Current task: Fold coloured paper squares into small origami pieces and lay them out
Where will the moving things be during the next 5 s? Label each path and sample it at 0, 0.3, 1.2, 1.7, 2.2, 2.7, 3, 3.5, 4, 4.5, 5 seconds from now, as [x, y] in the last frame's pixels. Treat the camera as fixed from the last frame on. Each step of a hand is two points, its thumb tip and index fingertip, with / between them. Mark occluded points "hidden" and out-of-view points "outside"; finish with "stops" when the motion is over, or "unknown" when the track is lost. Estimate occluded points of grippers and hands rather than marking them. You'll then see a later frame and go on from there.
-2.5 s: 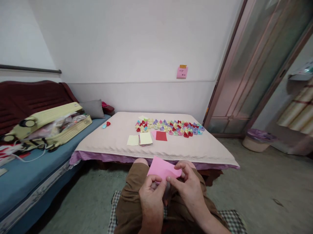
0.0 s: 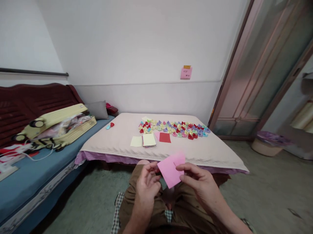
pink paper square: [172, 169] [171, 177] [167, 170] [169, 175] [170, 179] [171, 177] [171, 174] [169, 170] [167, 169] stops
left hand: [161, 182]/[156, 164] [160, 180]/[155, 163] [164, 176]/[165, 173] [165, 177]/[165, 175] [160, 182]/[164, 176] [159, 186]/[167, 183] [162, 187]/[169, 183] [165, 186]/[170, 187] [163, 179]/[165, 184] [162, 181]/[165, 187] [164, 181]/[163, 181]
right hand: [180, 177]/[178, 170] [180, 181]/[177, 173] [173, 179]/[175, 167] [172, 179]/[171, 178] [182, 186]/[174, 178] [181, 191]/[179, 166] [176, 191]/[171, 187] [174, 184]/[174, 184] [171, 180]/[176, 180] [172, 176]/[179, 183] [171, 175]/[179, 184]

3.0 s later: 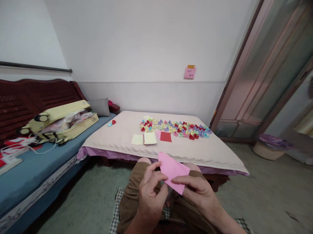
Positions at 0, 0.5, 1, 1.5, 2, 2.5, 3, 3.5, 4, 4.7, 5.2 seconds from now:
pink paper square: [173, 171] [171, 166] [168, 166] [168, 167] [167, 167] [166, 167] [166, 167] [165, 168] [167, 168] stops
left hand: [163, 183]/[170, 179] [166, 181]/[171, 183] [164, 176]/[166, 180] [163, 177]/[166, 183] [165, 177]/[164, 177] [168, 178]/[161, 172] [169, 178]/[159, 170] [168, 176]/[158, 168] stops
right hand: [177, 187]/[172, 183] [176, 180]/[175, 180] [172, 177]/[177, 176] [173, 173]/[180, 180] [173, 172]/[180, 181] [173, 172]/[181, 181] [173, 171]/[179, 179] [172, 172]/[179, 180] [172, 173]/[176, 163] [181, 170]/[177, 163] [175, 171]/[175, 168]

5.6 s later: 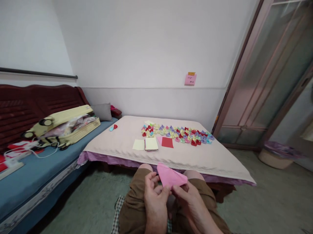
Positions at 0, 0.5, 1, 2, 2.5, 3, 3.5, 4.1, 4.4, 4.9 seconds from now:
pink paper square: [170, 177] [168, 176] [173, 175] [172, 176] [173, 186] [174, 187] [174, 189] stops
left hand: [169, 184]/[156, 175] [167, 183]/[156, 175] [168, 179]/[170, 188] [174, 186]/[171, 198] [169, 184]/[168, 186] [169, 186]/[165, 183] [168, 189]/[166, 176] [167, 189]/[168, 182] [170, 187]/[167, 184] [164, 186]/[166, 191]
right hand: [173, 183]/[171, 176] [174, 177]/[173, 178] [174, 180]/[175, 181] [180, 179]/[183, 175] [183, 185]/[182, 176] [183, 185]/[183, 181] [182, 188]/[182, 184] [182, 187]/[182, 183] [182, 188]/[183, 185] [186, 188]/[187, 189]

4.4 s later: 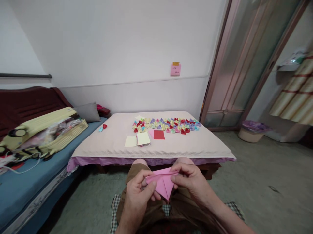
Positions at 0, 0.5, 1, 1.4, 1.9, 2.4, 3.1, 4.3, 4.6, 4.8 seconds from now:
left hand: [158, 179]/[156, 177] [153, 180]/[156, 184] [156, 182]/[154, 184] [158, 179]/[155, 181] [166, 182]/[157, 171] [152, 172]/[159, 182] [167, 180]/[166, 180] [161, 178]/[161, 174] [159, 178]/[151, 169] [158, 179]/[159, 173]
right hand: [170, 178]/[171, 175] [174, 177]/[174, 178] [175, 174]/[176, 185] [172, 175]/[177, 165] [167, 180]/[171, 183] [166, 180]/[173, 185] [164, 180]/[168, 185] [171, 178]/[171, 177] [173, 178]/[172, 173] [175, 175]/[172, 170]

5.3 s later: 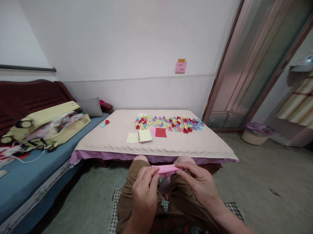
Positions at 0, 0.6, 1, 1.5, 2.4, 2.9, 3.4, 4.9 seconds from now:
pink paper square: [166, 170] [167, 174] [169, 178] [168, 183] [161, 180] [163, 190] [163, 186] [161, 183]
left hand: [156, 174]/[161, 170] [157, 174]/[162, 177] [165, 178]/[167, 184] [162, 177]/[162, 184] [150, 167]/[148, 174] [157, 173]/[154, 180] [160, 173]/[161, 179] [157, 176]/[159, 181]
right hand: [178, 170]/[174, 167] [177, 171]/[177, 176] [172, 175]/[172, 181] [173, 174]/[175, 183] [172, 176]/[178, 184] [162, 182]/[167, 189] [164, 182]/[169, 189] [161, 179]/[163, 188]

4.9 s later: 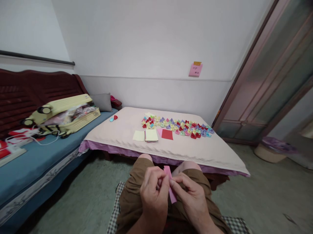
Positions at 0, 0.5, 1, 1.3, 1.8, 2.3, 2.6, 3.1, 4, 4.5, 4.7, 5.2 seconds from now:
pink paper square: [170, 183] [170, 183] [167, 179] [168, 179] [168, 175] [168, 176] [168, 178] [167, 184] [171, 187] [171, 189] [172, 191] [170, 193]
left hand: [166, 176]/[168, 181] [166, 174]/[168, 178] [165, 169]/[162, 172] [168, 170]/[164, 171] [168, 171]/[168, 174] [166, 169]/[168, 176] [166, 171]/[167, 177] [162, 167]/[166, 176] [172, 177]/[164, 168] [170, 174]/[169, 184] [172, 176]/[170, 179] [168, 170]/[165, 182]
right hand: [170, 180]/[170, 188] [170, 180]/[169, 187] [169, 180]/[167, 185] [170, 180]/[168, 185] [170, 182]/[167, 186] [170, 182]/[169, 188] [170, 184]/[168, 190] [170, 183]/[171, 192] [172, 182]/[172, 189] [172, 185]/[174, 191] [171, 185]/[173, 192] [169, 186]/[173, 190]

